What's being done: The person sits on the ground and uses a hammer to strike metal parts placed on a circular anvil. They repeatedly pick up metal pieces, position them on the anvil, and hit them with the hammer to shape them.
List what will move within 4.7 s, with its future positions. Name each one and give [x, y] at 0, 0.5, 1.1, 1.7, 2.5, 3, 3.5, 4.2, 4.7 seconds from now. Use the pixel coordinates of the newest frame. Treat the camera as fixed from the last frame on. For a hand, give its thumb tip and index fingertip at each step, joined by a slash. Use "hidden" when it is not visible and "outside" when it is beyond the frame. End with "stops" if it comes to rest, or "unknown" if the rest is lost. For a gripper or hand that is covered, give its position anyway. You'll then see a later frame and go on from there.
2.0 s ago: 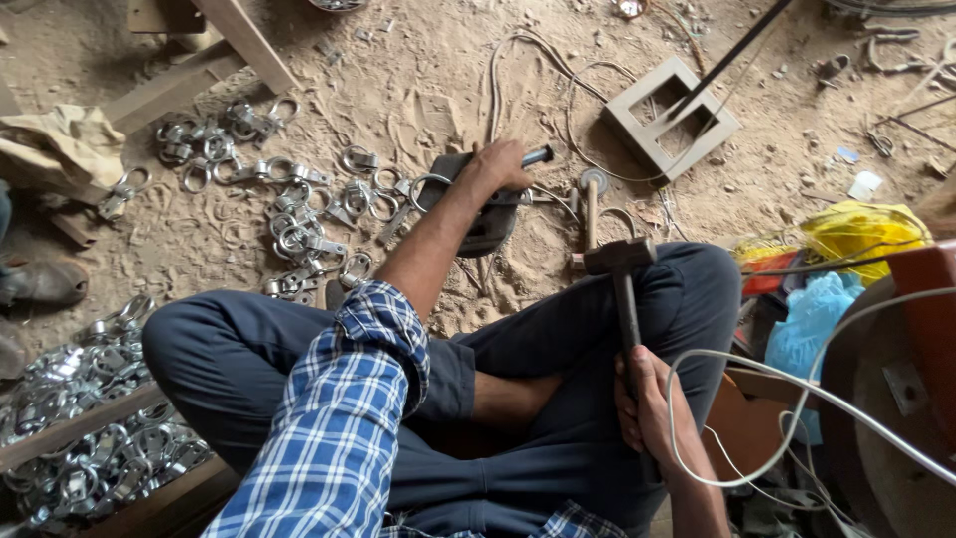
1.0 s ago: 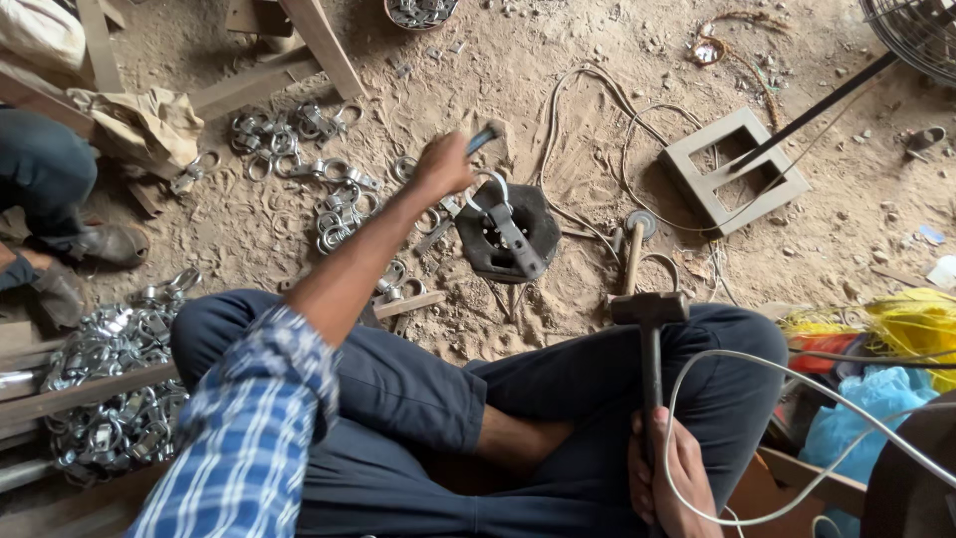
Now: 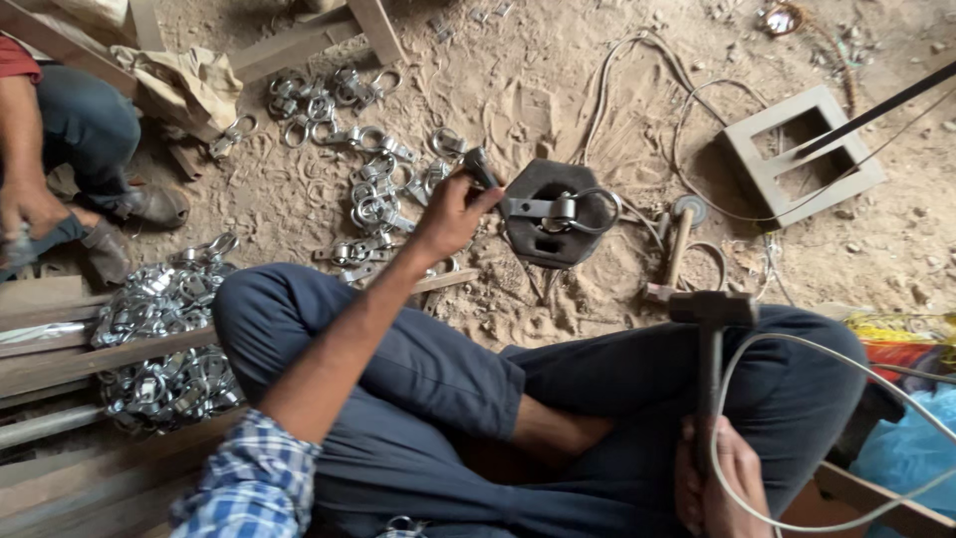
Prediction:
dark steel hammer: [711, 363] [713, 365] [704, 358] [569, 265] [672, 325] [661, 306] [661, 301] [767, 152] [655, 297]
short steel punch: [480, 169] [488, 181] [503, 182] [523, 191] [488, 175] [491, 176] [500, 177] [531, 185] [526, 180]
left hand: [497, 191]/[496, 196] [511, 195]/[506, 192] [518, 199]/[507, 191] [528, 206]/[523, 196] [505, 186]/[498, 188] [510, 191]/[497, 193] [517, 193]/[511, 188] [535, 203]/[529, 190] [531, 199]/[522, 182]
right hand: [724, 414]/[683, 431] [720, 414]/[683, 438] [707, 405]/[674, 432] [577, 323]/[589, 338] [680, 377]/[655, 397] [671, 360]/[647, 385] [672, 352]/[647, 379] [638, 290]/[634, 301] [654, 370]/[638, 400]

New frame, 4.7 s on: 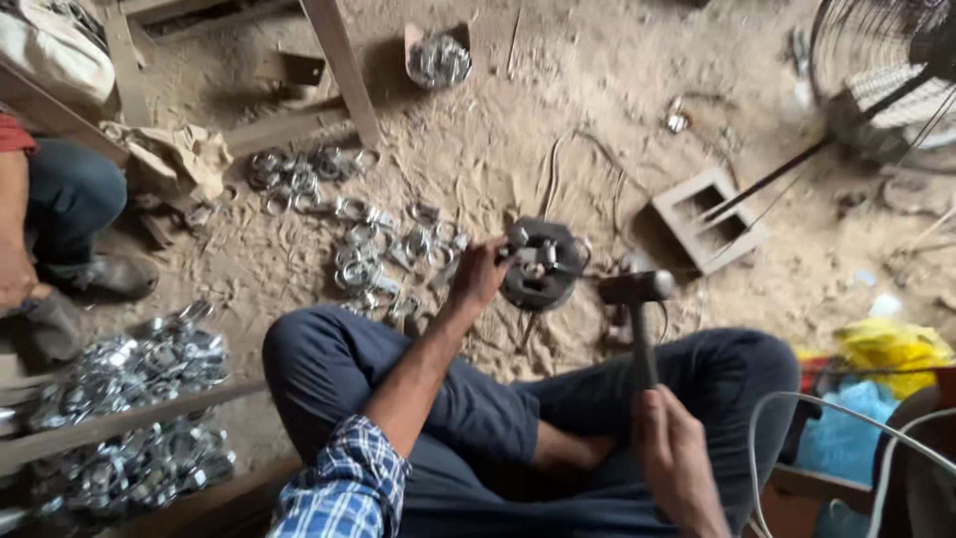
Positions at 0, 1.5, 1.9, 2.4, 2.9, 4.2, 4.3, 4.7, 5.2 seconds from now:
dark steel hammer: [641, 332] [597, 337] [637, 256] [641, 359] [644, 343] [594, 314] [611, 345] [629, 343] [622, 335]
short steel punch: [512, 242] [519, 247] [516, 247] [482, 237] [476, 233] [502, 247] [502, 249] [477, 231] [502, 233]
left hand: [518, 258]/[508, 244] [526, 261]/[519, 244] [521, 265]/[519, 249] [502, 240]/[493, 245] [498, 244]/[491, 244] [510, 267]/[502, 251] [511, 258]/[501, 251] [498, 237]/[492, 240] [512, 243]/[506, 234]
right hand: [649, 393]/[637, 422] [605, 384]/[610, 401] [597, 306]/[596, 307] [659, 402]/[639, 424] [662, 388]/[636, 411] [604, 387]/[611, 364] [632, 397]/[618, 409] [640, 385]/[617, 404] [627, 381]/[611, 403]

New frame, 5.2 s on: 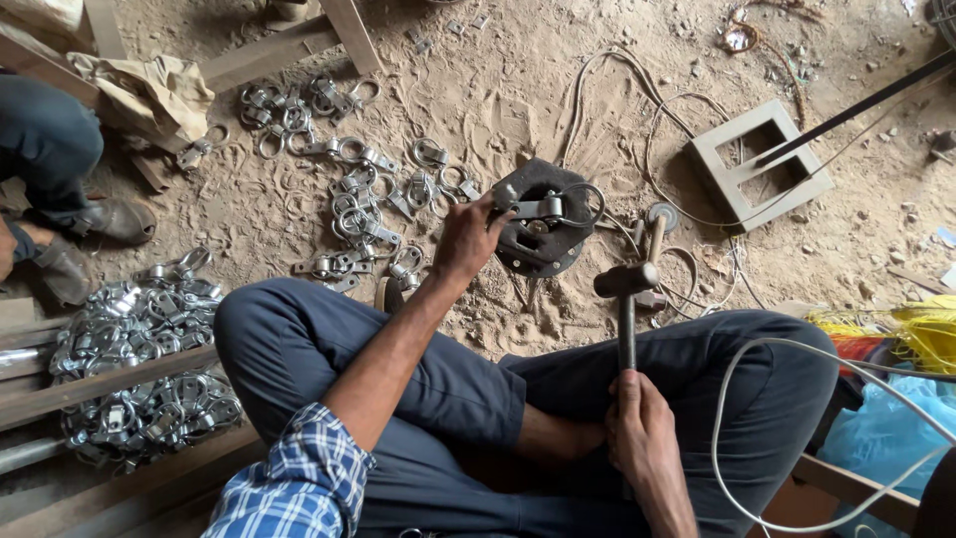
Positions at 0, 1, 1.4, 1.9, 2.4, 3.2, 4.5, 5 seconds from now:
dark steel hammer: [627, 323] [631, 312] [644, 312] [632, 311] [603, 296] [629, 325] stops
short steel punch: [502, 200] [509, 232] [470, 185] [479, 179] [513, 186] [495, 194] [557, 140] [553, 143]
metal strap with ring: [548, 208] [557, 223] [549, 204] [548, 205] [551, 210] [544, 212] [542, 227] [542, 227]
left hand: [512, 212]/[506, 201] [524, 232]/[524, 223] [492, 191]/[486, 188] [500, 191]/[495, 191] [516, 201]/[509, 191] [503, 209]/[502, 198] [553, 151]/[548, 161] [552, 156]/[553, 170]
right hand: [629, 376]/[610, 397] [635, 378]/[623, 393] [651, 368]/[624, 388] [640, 362]/[616, 389] [608, 350]/[602, 370] [639, 383]/[622, 408] [642, 372]/[620, 400] [644, 375]/[620, 403]

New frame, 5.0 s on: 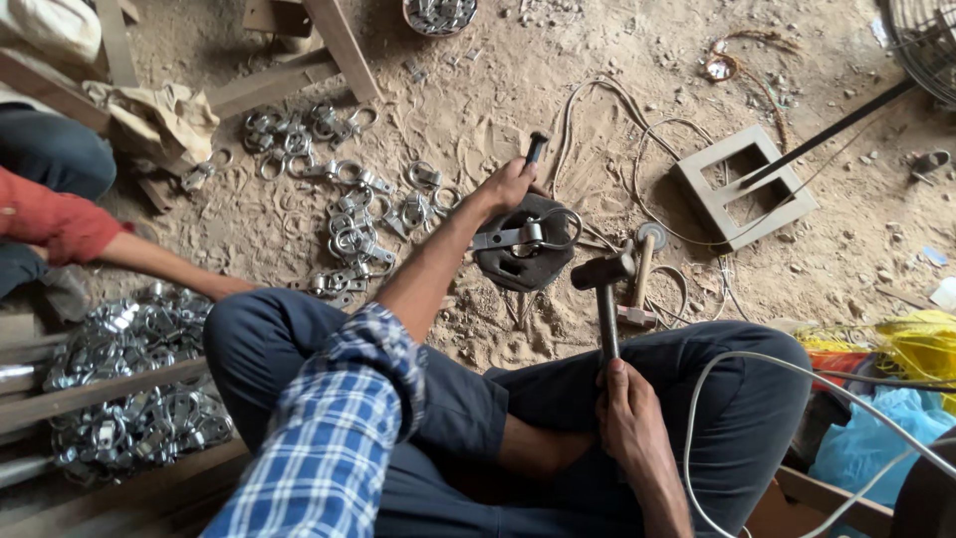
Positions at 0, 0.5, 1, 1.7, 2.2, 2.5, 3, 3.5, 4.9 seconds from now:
dark steel hammer: [608, 314] [599, 306] [602, 304] [599, 300] [599, 298] [596, 295] [564, 188] [555, 287] [572, 308]
short steel punch: [533, 151] [438, 221] [439, 194] [453, 207] [455, 205] [467, 201] [485, 205] [482, 222] [457, 203]
left hand: [532, 163]/[535, 177] [443, 230]/[451, 242] [451, 208]/[453, 220] [472, 213]/[472, 208] [473, 212]/[471, 209] [482, 211]/[480, 211] [491, 214]/[489, 210] [493, 228]/[489, 216] [477, 208]/[478, 205]
right hand: [618, 361]/[597, 390] [610, 349]/[592, 379] [613, 348]/[597, 376] [610, 343]/[593, 373] [610, 341]/[592, 373] [609, 340]/[593, 372] [578, 275]/[589, 279] [569, 341]/[577, 351] [583, 354]/[581, 381]

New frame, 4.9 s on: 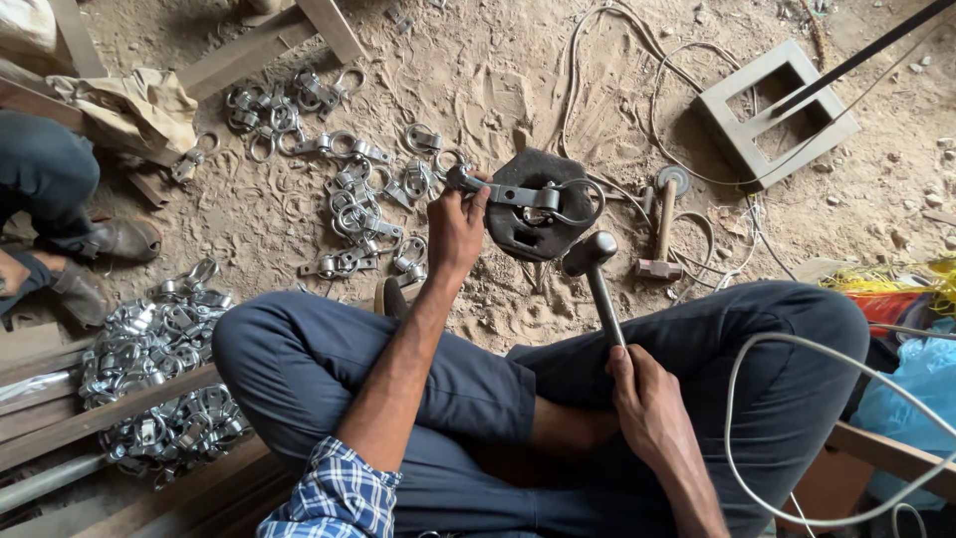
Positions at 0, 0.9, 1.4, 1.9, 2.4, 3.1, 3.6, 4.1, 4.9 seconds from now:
dark steel hammer: [600, 294] [596, 295] [609, 191] [628, 201] [657, 257] [608, 263] [699, 127] [636, 278] [618, 268]
short steel punch: [463, 181] [483, 172] [505, 176] [522, 158] [456, 160] [477, 151] [503, 165] [491, 183] [468, 176]
metal strap with ring: [542, 199] [542, 198] [547, 202] [557, 182] [538, 192] [533, 190] [541, 208] [543, 224] [538, 198]
left hand: [486, 185]/[487, 181] [497, 184]/[492, 182] [508, 185]/[503, 177] [517, 173]/[512, 163] [474, 166]/[475, 164] [491, 164]/[485, 168] [503, 181]/[498, 173] [505, 194]/[498, 191] [488, 186]/[480, 179]
right hand: [617, 345]/[614, 371] [611, 346]/[612, 371] [623, 264]/[635, 278] [636, 281]/[637, 288] [668, 318]/[650, 342] [620, 323]/[624, 336] [666, 276]/[684, 264] [661, 336]/[659, 351] [643, 327]/[640, 338]

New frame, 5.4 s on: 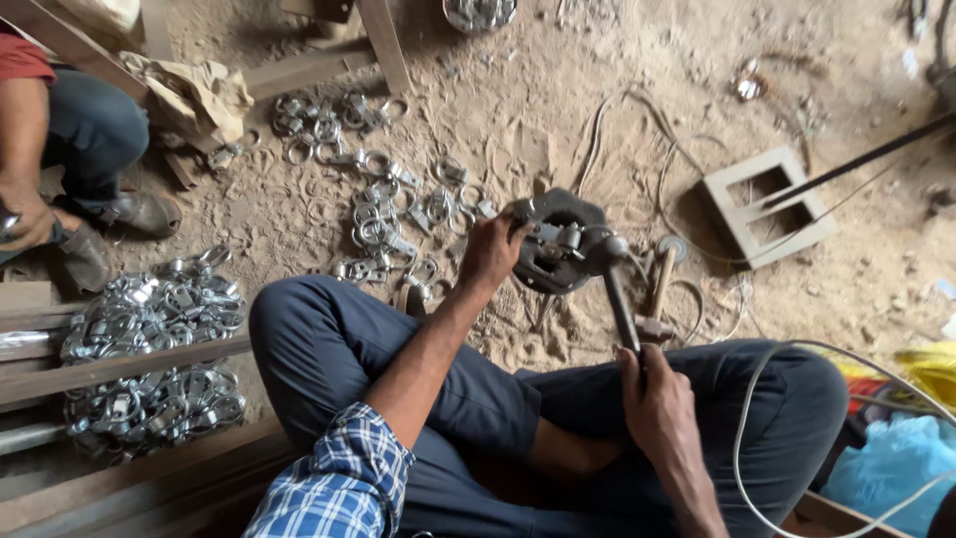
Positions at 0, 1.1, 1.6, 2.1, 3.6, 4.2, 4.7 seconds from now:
dark steel hammer: [617, 294] [684, 308] [652, 292] [626, 284] [638, 213] [643, 248] [658, 257]
short steel punch: [520, 214] [486, 189] [497, 193] [524, 191] [504, 196] [501, 195] [500, 205]
left hand: [529, 224]/[523, 214] [507, 198]/[497, 208] [520, 202]/[512, 203] [531, 203]/[525, 198] [517, 210]/[512, 210] [517, 204]/[512, 208] [514, 216]/[509, 217]
right hand: [626, 351]/[636, 346] [673, 360]/[651, 347] [656, 331]/[633, 341] [621, 326]/[616, 329] [659, 209]/[654, 235] [651, 270]/[639, 296] [657, 289]/[637, 307]

